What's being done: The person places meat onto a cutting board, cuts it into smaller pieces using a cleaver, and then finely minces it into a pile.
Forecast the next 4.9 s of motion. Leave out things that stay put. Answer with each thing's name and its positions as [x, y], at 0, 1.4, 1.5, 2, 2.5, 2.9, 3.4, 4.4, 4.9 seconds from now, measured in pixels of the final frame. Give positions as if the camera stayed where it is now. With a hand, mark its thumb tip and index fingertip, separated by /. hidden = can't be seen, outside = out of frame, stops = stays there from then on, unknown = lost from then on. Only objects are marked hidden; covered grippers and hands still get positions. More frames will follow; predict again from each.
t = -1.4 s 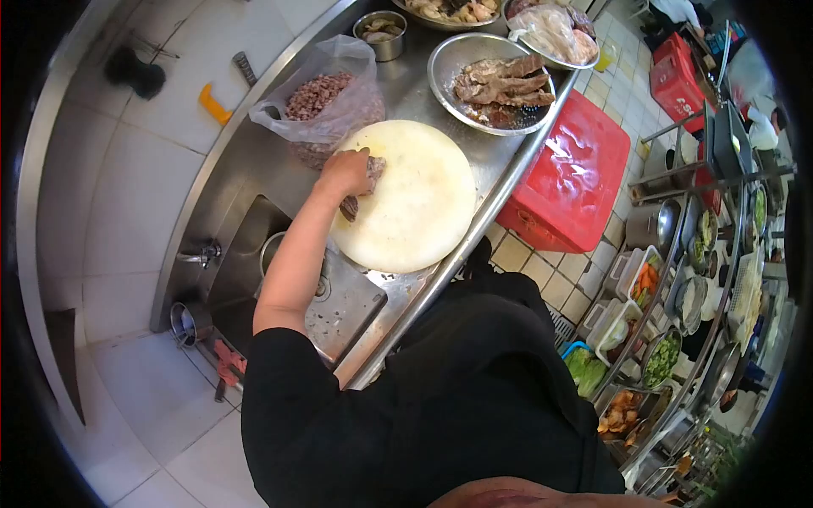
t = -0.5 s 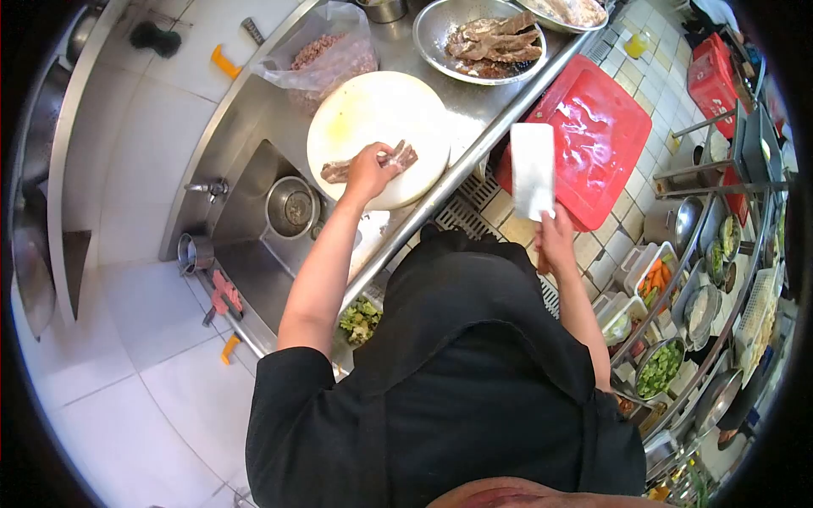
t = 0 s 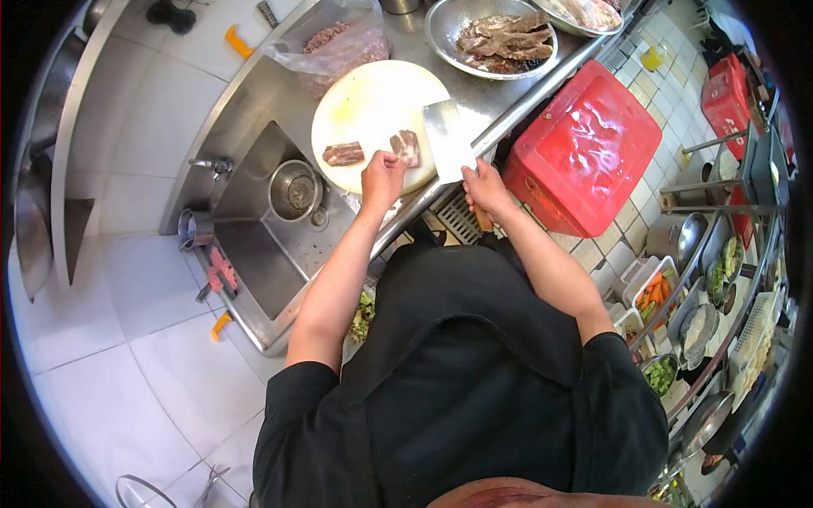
steel cleaver with wooden handle: [450, 144] [436, 141] [440, 149] [429, 142] [420, 148] [428, 166] [420, 166] [393, 158] [386, 156]
left hand: [402, 162]/[392, 157] [402, 150]/[399, 136] [402, 150]/[399, 136] [396, 154]/[389, 143] [391, 154]/[386, 145] [388, 155]/[384, 149] [386, 158]/[382, 154] [382, 167]/[379, 162] [379, 163]/[370, 144]
right hand: [461, 165]/[461, 171] [448, 157]/[451, 154] [451, 165]/[454, 161] [444, 155]/[452, 153] [438, 161]/[445, 157] [443, 176]/[449, 174] [435, 177]/[446, 175] [409, 173]/[423, 170] [401, 173]/[413, 169]

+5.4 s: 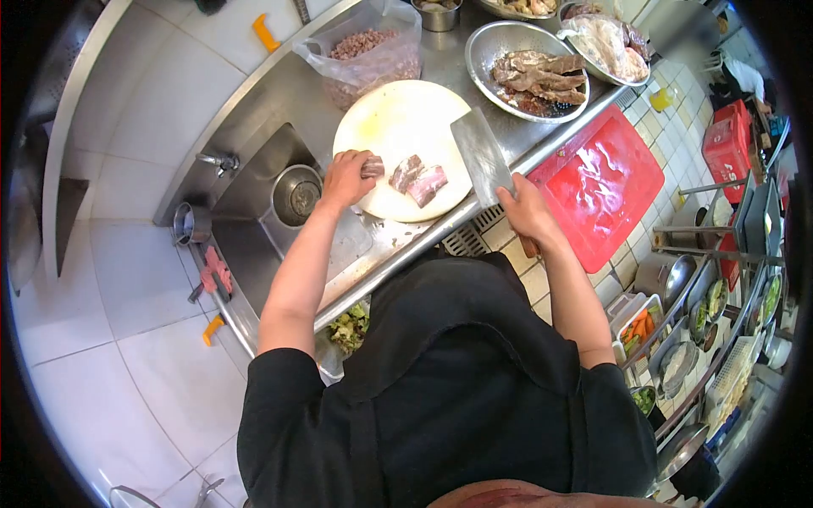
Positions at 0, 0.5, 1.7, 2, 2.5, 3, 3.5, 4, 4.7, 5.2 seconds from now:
steel cleaver with wooden handle: [483, 159] [476, 183] [471, 184] [465, 185] [460, 188] [454, 193] [448, 198] [431, 187] [432, 206] [429, 203]
dark oblong chunk of meat: [368, 168] [361, 143] stops
pink piece of meat: [427, 185] [441, 181] [448, 178] [443, 178] [440, 180] [440, 186] [435, 186] [433, 193] [428, 195] [435, 194]
left hand: [368, 174]/[368, 149] [436, 194]/[429, 172] [436, 188]/[436, 173] [432, 186]/[429, 172] [424, 188]/[422, 174] [420, 193]/[421, 182] [418, 198]/[419, 187] [415, 203]/[415, 191] [411, 204]/[410, 196] [423, 203]/[424, 179]
right hand: [498, 186]/[502, 182] [487, 204]/[486, 202] [480, 201]/[481, 198] [479, 204]/[482, 199] [475, 207]/[480, 206] [468, 211]/[473, 209] [462, 215]/[466, 213] [445, 207]/[455, 207] [447, 221]/[453, 217] [447, 217]/[456, 212]

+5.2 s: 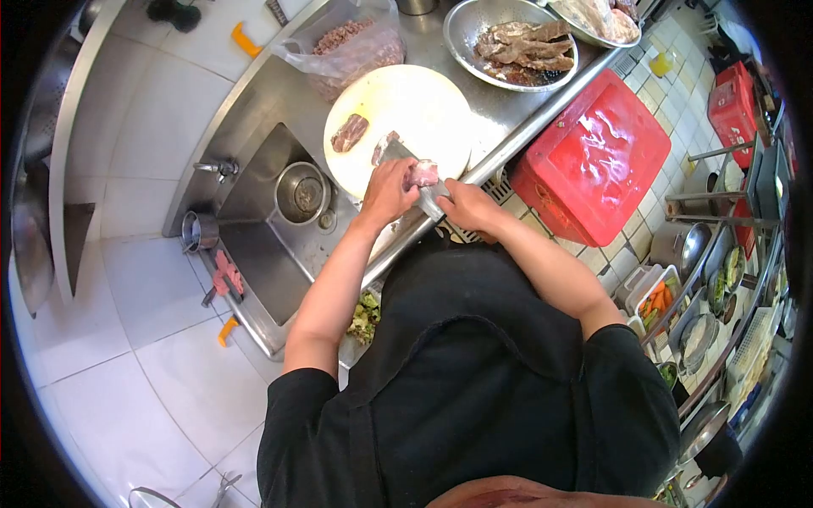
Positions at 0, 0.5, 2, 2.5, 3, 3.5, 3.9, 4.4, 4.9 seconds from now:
steel cleaver with wooden handle: [420, 184] [430, 162] [530, 190] [478, 150] [467, 140] [464, 149] [465, 166] [465, 175] [463, 186]
pink piece of meat: [423, 174] [424, 164] [418, 172] [443, 157] [443, 158] [442, 157] [440, 158] [437, 167] [437, 174]
left hand: [414, 185]/[412, 161] [421, 174]/[413, 160] [412, 179]/[410, 156] [437, 166]/[433, 153] [436, 163]/[436, 151] [436, 161]/[436, 151] [429, 163]/[433, 153] [425, 167]/[423, 159] [422, 170]/[425, 161]
right hand: [440, 197]/[450, 191] [453, 179]/[462, 175] [543, 218]/[541, 211] [492, 174]/[490, 176] [479, 163]/[482, 164] [479, 173]/[484, 171] [479, 189]/[483, 188] [480, 199]/[482, 203] [479, 203]/[483, 202]

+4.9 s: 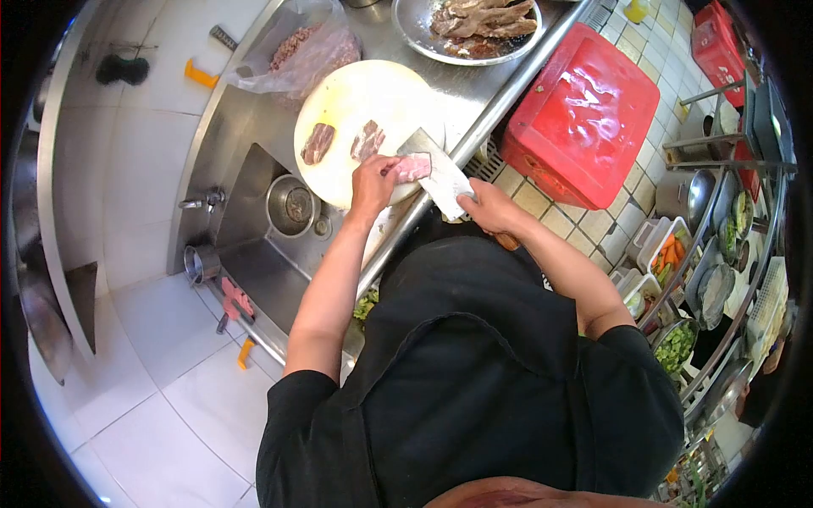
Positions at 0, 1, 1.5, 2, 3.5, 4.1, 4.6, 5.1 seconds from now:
steel cleaver with wooden handle: [440, 177] [423, 177] [460, 177] [477, 174] [397, 153] [382, 143] [393, 155] [390, 148]
pink piece of meat: [412, 168] [401, 163] [401, 165] [401, 153] [395, 161] stops
left hand: [395, 167]/[396, 157] [390, 175]/[388, 166] [390, 173]/[385, 162] [406, 163]/[390, 154] [386, 160]/[380, 147] stops
right hand: [457, 192]/[463, 189] [445, 191]/[453, 185] [487, 194]/[495, 188] [499, 200]/[507, 200] [442, 178]/[442, 169] [428, 165]/[426, 158] [437, 179]/[437, 170] [433, 173]/[430, 162]

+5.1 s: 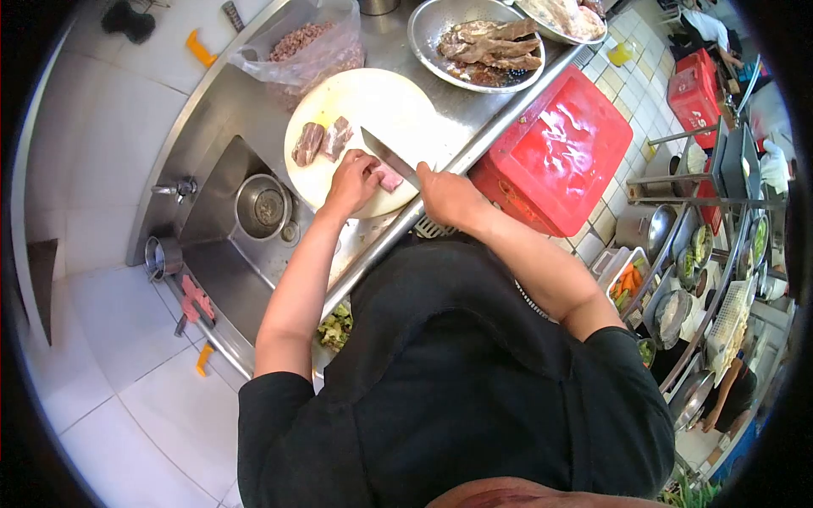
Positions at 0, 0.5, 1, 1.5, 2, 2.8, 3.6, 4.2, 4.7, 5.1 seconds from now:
steel cleaver with wooden handle: [393, 159] [387, 164] [393, 170] [376, 160] [390, 173] stops
pink piece of meat: [387, 177] [370, 169] [368, 174] [347, 172] [350, 164] [369, 171] [447, 165] [443, 161] [442, 150] [439, 138]
right hand: [433, 189]/[430, 178] [428, 195]/[426, 188] [435, 203]/[433, 189] [417, 189]/[415, 178] [434, 205]/[430, 193] [433, 206]/[428, 189] [418, 213]/[419, 201] stops

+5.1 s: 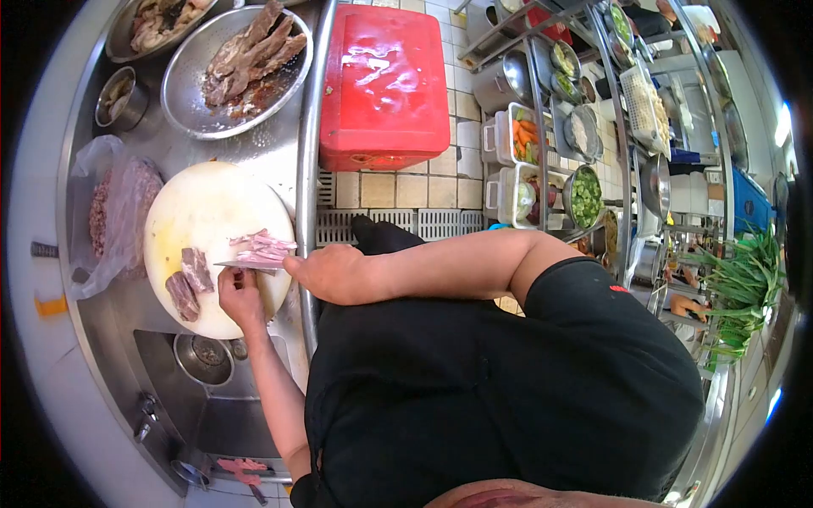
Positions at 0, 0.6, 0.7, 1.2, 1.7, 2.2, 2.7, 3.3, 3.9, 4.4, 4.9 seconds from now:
steel cleaver with wooden handle: [252, 264] [246, 244] [251, 226] [307, 268] [264, 240] [296, 213] [299, 183] [324, 195] [319, 215] [279, 254] [265, 259]
pink piece of meat: [260, 249] [217, 340] [230, 339] [250, 324] [250, 324] [254, 281] [254, 253] [258, 244] [239, 238] stops
marbled slab of meat: [197, 271] [197, 271] [197, 271] [191, 261] [220, 276] [225, 279] [230, 282] [234, 282] [237, 281] [245, 272] [243, 279]
left hand: [246, 265]/[240, 265] [255, 274]/[241, 265] [258, 270]/[243, 262] [193, 264]/[181, 257] [217, 275]/[196, 271] [234, 257]/[222, 239] [282, 231]/[277, 216] [261, 234]/[241, 216] [234, 290]/[211, 257] [263, 273]/[222, 261] [251, 286]/[220, 268]
right hand: [313, 274]/[307, 263] [303, 251]/[291, 236] [303, 239]/[297, 220] [351, 252]/[342, 242] [313, 228]/[306, 217] [335, 212]/[332, 199] [344, 191]/[342, 181] [367, 202]/[367, 192] [365, 218]/[360, 207] [320, 247]/[313, 235] [307, 252]/[304, 240]

